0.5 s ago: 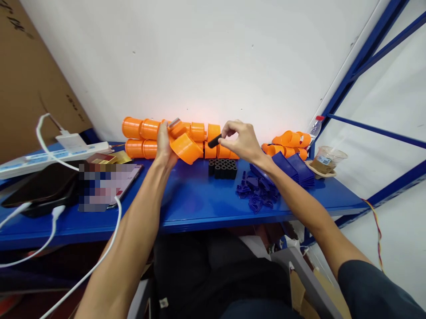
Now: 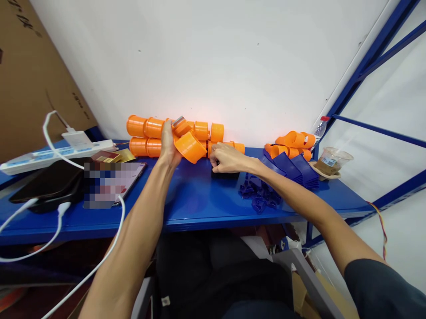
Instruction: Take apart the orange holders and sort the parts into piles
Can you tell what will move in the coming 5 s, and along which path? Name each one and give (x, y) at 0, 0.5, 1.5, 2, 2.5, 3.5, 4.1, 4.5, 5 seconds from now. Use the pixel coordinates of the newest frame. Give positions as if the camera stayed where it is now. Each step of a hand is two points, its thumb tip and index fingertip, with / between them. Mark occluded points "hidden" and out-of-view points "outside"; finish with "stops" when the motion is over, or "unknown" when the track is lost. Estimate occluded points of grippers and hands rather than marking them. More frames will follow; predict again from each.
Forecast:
orange plastic holder: (189, 144) (190, 145) (192, 146) (223, 126) (235, 133) (230, 134) stops
orange plastic holder: (290, 139) (290, 139) (290, 139) (290, 139) (290, 139) (290, 139) (288, 141) (266, 117) (204, 160)
left hand: (172, 117)/(175, 124) (175, 118)/(178, 124) (176, 115)/(182, 124) (182, 115)/(197, 129) (175, 124)/(190, 129) (177, 125)/(190, 130) (180, 127)/(191, 130) (198, 124)/(205, 134) (209, 124)/(209, 138)
right hand: (216, 168)/(217, 169) (216, 169)/(216, 170) (218, 155)/(207, 151) (228, 141)/(220, 116) (236, 144)/(233, 129) (271, 120)/(268, 115) (294, 145)/(282, 132) (264, 131)/(261, 103) (207, 173)/(190, 164)

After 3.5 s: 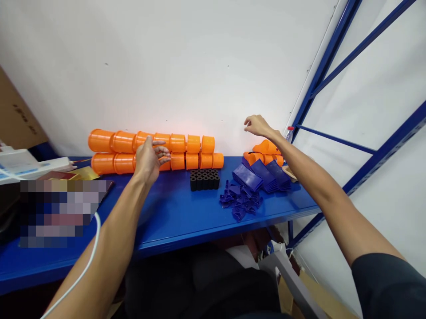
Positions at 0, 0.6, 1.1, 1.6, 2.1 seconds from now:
orange plastic holder: (266, 148) (261, 148) (237, 129) (177, 173) (183, 172)
left hand: (149, 138)/(164, 142) (153, 140)/(165, 143) (172, 136)/(181, 146) (184, 136)/(184, 150) (179, 138)/(181, 149)
right hand: (245, 130)/(243, 126) (267, 152)/(257, 140) (238, 141)/(233, 116) (184, 186)/(164, 178) (188, 145)/(191, 145)

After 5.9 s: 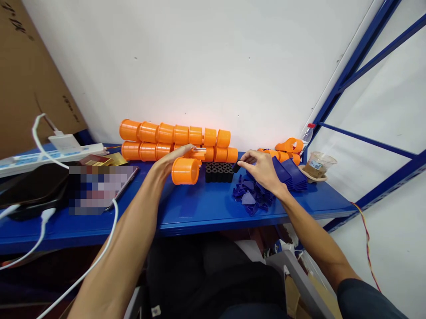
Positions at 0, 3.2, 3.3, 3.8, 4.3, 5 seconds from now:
orange plastic holder: (186, 168) (192, 165) (195, 163) (248, 141) (245, 152) (245, 155)
black foam roller: (236, 167) hidden hidden (231, 180) stops
right hand: (238, 163)/(241, 164) (202, 179)/(184, 159) (207, 171)/(190, 152) (249, 150)/(247, 137) (244, 161)/(241, 150) (265, 137)/(266, 132)

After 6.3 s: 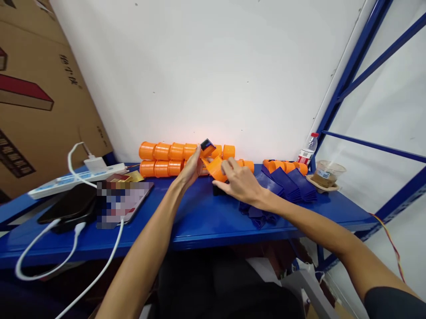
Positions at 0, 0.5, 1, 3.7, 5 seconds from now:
orange plastic holder: (215, 166) (202, 176) (190, 172) hidden (199, 175)
black foam roller: (206, 144) (202, 150) (190, 146) (229, 161) (234, 192)
small blue plastic clip: (210, 150) (205, 152) (238, 155) hidden hidden
left hand: (201, 142)/(211, 153) (199, 146)/(204, 152) (187, 145)/(196, 147) unknown
right hand: (215, 181)/(220, 173) (208, 151)/(210, 151) (238, 154)/(242, 159) (233, 161)/(233, 161) (237, 190)/(236, 192)

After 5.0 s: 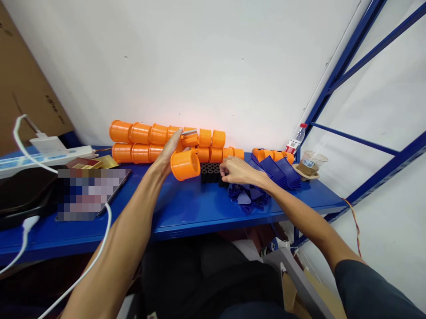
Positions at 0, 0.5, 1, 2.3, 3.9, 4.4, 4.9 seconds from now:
orange plastic holder: (186, 161) (192, 154) (198, 146) (232, 139) stops
orange plastic holder: (260, 155) (260, 155) (260, 155) (260, 155) (194, 148) (195, 165) (192, 172)
black foam roller: hidden hidden hidden hidden (193, 130) (196, 134) (203, 141)
small blue plastic clip: hidden hidden hidden hidden (197, 133) (200, 137) (206, 144)
right hand: (226, 177)/(225, 180) (218, 169)/(204, 157) (212, 158)/(196, 139) (235, 145)/(230, 127) (193, 158)/(192, 158) (199, 140)/(205, 137) (207, 146)/(211, 144)

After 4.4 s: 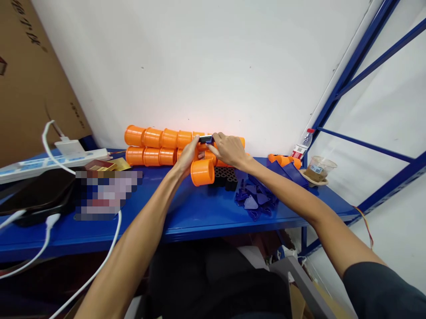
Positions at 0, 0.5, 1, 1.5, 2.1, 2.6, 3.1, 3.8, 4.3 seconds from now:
orange plastic holder: (203, 168) (200, 176) (194, 164) (196, 167) (196, 170) (198, 175) (195, 159) stops
black foam roller: (205, 139) (212, 146) (197, 135) (200, 138) (204, 141) (209, 146) (223, 156) (226, 180) (226, 181)
small blue plastic clip: (209, 142) (215, 148) (264, 162) (275, 190) hidden hidden hidden hidden hidden
left hand: (202, 132)/(205, 144) (208, 141)/(211, 152) (191, 128)/(199, 139) (194, 134)/(202, 142) (200, 134)/(205, 147) (207, 139)/(212, 152) (182, 126)/(191, 138) stops
right hand: (208, 144)/(213, 142) (215, 150)/(219, 148) (263, 160)/(270, 166) (276, 191)/(276, 192) (257, 176)/(256, 178) (213, 147)/(213, 149) (226, 154)/(228, 154) (223, 180)/(224, 181) (222, 182)/(224, 182)

